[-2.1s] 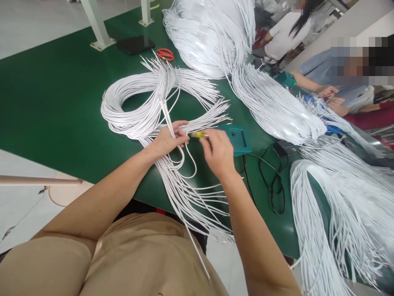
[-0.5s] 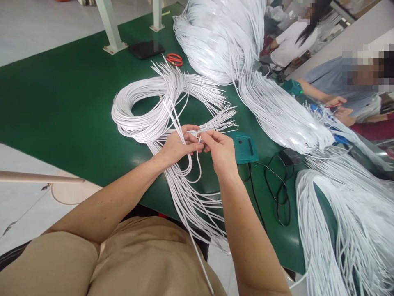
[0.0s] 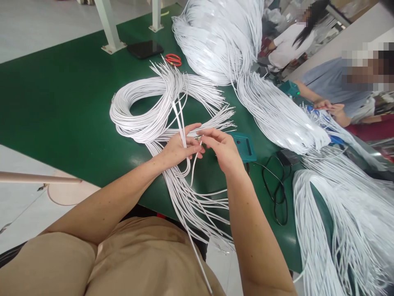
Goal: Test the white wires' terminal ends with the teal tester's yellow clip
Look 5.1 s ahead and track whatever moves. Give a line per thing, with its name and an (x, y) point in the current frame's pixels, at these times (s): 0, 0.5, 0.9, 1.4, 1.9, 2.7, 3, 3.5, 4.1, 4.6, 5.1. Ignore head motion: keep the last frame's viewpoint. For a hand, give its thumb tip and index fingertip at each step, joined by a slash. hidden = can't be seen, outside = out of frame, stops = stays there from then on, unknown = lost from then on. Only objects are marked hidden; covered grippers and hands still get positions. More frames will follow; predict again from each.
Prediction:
left hand: (205, 147)/(200, 125) (202, 149)/(206, 136) (202, 149)/(206, 136) (202, 149)/(202, 137) (200, 147)/(201, 136) (198, 146)/(197, 135) (197, 147)/(197, 136) (203, 148)/(199, 142) (209, 162)/(207, 165) (201, 141)/(199, 134) (203, 148)/(202, 137)
right hand: (203, 138)/(199, 133) (206, 141)/(209, 145) (204, 141)/(202, 146) (201, 137)/(200, 148) (204, 141)/(200, 143) (213, 142)/(209, 141) (224, 137)/(229, 127) (188, 176)/(188, 180) (202, 142)/(202, 149) (200, 147)/(200, 152) (204, 135)/(204, 141)

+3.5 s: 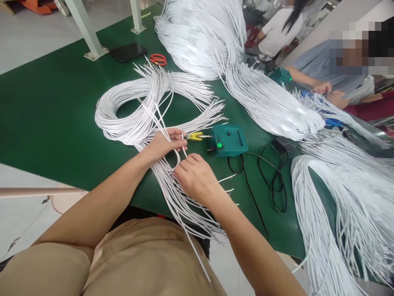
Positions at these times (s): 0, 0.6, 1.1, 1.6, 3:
left hand: (190, 143)/(187, 137) (195, 156)/(195, 159) (187, 136)/(186, 129) (189, 142)/(188, 131) (186, 138)/(189, 131)
right hand: (177, 171)/(179, 176) (188, 136)/(189, 144) (187, 142)/(188, 147) (188, 128)/(189, 135) (191, 133)/(189, 140)

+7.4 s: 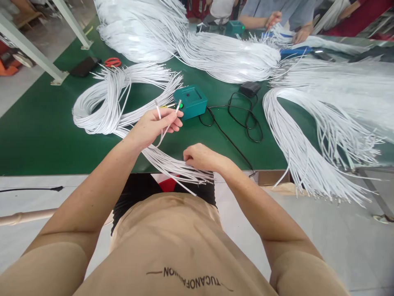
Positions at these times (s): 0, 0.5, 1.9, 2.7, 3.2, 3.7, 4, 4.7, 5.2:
coiled bundle of white wires: (112, 121) (110, 108) (112, 105) (112, 105) (112, 108) (114, 112) (114, 114) (112, 107) (113, 110)
yellow test clip: (164, 108) (164, 108) hidden hidden hidden (163, 108) (164, 107) (159, 100) hidden
left hand: (179, 113)/(182, 116) (168, 109)/(171, 113) (157, 104)/(159, 109) (153, 100)/(153, 106) (153, 103)/(155, 99) (157, 110)/(156, 104) (158, 111)/(157, 106) (152, 102)/(154, 105) (156, 114)/(161, 115)
right hand: (191, 162)/(188, 166) (165, 103)/(166, 105) (148, 87)/(154, 99) (150, 96)/(151, 100) (157, 101)/(158, 105) (169, 100)/(168, 105) (168, 96)/(168, 98) (155, 122)/(158, 126) (146, 103)/(147, 102)

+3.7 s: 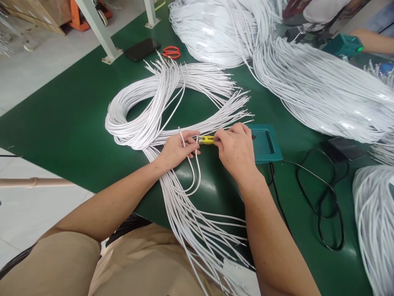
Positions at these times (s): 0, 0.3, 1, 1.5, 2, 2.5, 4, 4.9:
left hand: (200, 146)/(200, 134) (200, 147)/(201, 134) (200, 143)/(199, 141) (197, 154)/(202, 157) (202, 149)/(197, 137) (203, 154)/(200, 122) (199, 146)/(198, 134) (198, 148)/(199, 137)
right hand: (221, 139)/(215, 142) (223, 135)/(220, 133) (193, 171)/(193, 173) (192, 145)/(194, 141) (198, 137)/(198, 141) (201, 129)/(208, 149) (209, 139)/(207, 138) (227, 131)/(229, 124)

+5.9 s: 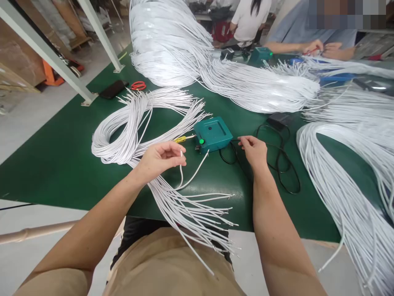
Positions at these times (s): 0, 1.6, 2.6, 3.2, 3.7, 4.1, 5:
coiled bundle of white wires: (130, 148) hidden (142, 120) (140, 122) (147, 121) (148, 117) (130, 142)
teal tester box: (213, 134) (213, 134) (213, 134) (213, 134) (210, 135) (217, 136) (237, 130)
right hand: (241, 139)/(237, 140) (240, 140)/(236, 142) (237, 140)/(234, 143) (234, 132)/(233, 125) (211, 152)/(204, 120) (217, 149)/(208, 120) (205, 121)/(207, 133)

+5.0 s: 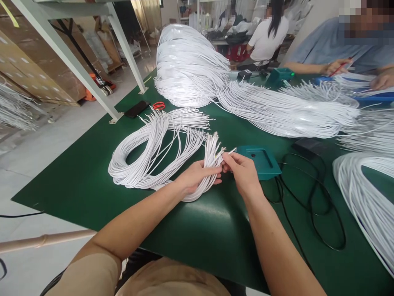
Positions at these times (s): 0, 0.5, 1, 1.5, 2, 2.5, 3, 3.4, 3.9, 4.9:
left hand: (224, 169)/(223, 166) (220, 172)/(216, 172) (222, 180)/(215, 178) (213, 167)/(211, 165) (217, 172)/(210, 169) (216, 170)/(208, 167) (220, 174)/(211, 172) (218, 174)/(209, 170) (216, 173)/(213, 159) (210, 166)/(206, 156)
right hand: (221, 153)/(223, 163) (221, 158)/(219, 165) (233, 153)/(228, 157) (232, 155)/(229, 163) (214, 164)/(214, 167) (217, 162)/(213, 165) (223, 157)/(218, 168) (222, 158)/(216, 166) (216, 163)/(213, 165) (225, 160)/(222, 161)

